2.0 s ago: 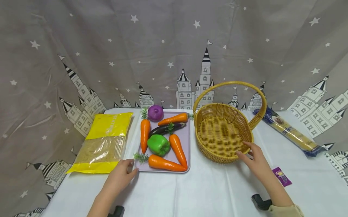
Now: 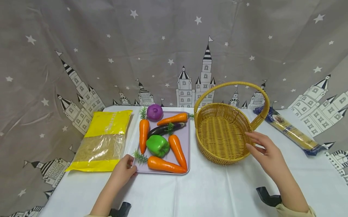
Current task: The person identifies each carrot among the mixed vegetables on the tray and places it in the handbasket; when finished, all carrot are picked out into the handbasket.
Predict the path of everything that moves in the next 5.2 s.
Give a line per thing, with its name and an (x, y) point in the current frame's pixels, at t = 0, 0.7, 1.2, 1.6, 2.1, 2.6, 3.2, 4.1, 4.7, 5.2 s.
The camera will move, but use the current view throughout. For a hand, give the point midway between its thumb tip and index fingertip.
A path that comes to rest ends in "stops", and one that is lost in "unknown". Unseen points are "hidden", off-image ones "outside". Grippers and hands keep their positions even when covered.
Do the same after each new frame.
orange carrot with green top: (163, 165) (163, 165) (163, 165) (161, 164) (159, 167) (159, 166) (171, 152) (217, 133) (205, 132) (204, 134)
right hand: (237, 139) (175, 158) (159, 165) (157, 168) (156, 173) (157, 174) (168, 163) (207, 137) (195, 136) (195, 137)

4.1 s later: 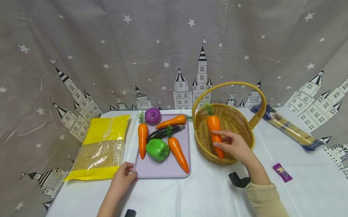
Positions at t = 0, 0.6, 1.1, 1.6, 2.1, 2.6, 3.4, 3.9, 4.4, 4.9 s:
orange carrot with green top: (216, 134) (204, 133) (203, 135) (205, 135) (211, 138) stops
right hand: (206, 138) (194, 137) (194, 139) (196, 138) (187, 141) (176, 153) (171, 158) (169, 157) (169, 157) (171, 156)

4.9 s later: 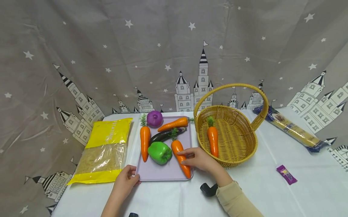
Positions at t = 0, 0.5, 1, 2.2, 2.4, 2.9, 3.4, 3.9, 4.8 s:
orange carrot with green top: (181, 157) (181, 155) (203, 145) (224, 140) stops
right hand: (174, 158) (175, 158) (196, 149) (213, 141) (213, 142) (213, 143) (213, 142) (212, 139) (179, 137)

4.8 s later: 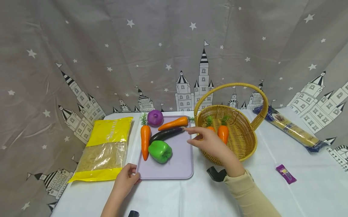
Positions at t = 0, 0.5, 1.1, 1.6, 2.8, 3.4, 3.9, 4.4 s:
right hand: (180, 136) (157, 133) (141, 131) (137, 133) (133, 139) (131, 144) (131, 142) (131, 137)

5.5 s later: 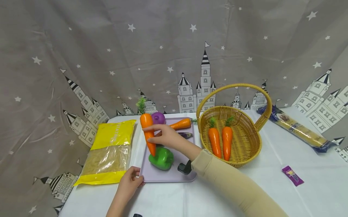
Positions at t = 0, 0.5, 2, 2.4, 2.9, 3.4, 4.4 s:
orange carrot with green top: (149, 132) (161, 136) (228, 135) (237, 135) (237, 138) (239, 139) (236, 141)
right hand: (139, 135) (152, 140) (219, 139) (227, 137) (227, 139) (227, 140) (224, 144)

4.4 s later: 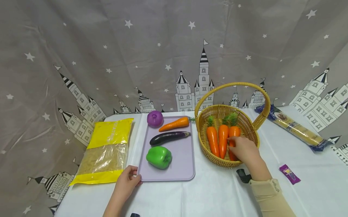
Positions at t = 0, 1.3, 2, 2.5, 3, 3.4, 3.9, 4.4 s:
right hand: (222, 143) (220, 144) (219, 145) (218, 144) (209, 140) (185, 143) (172, 132) (170, 123)

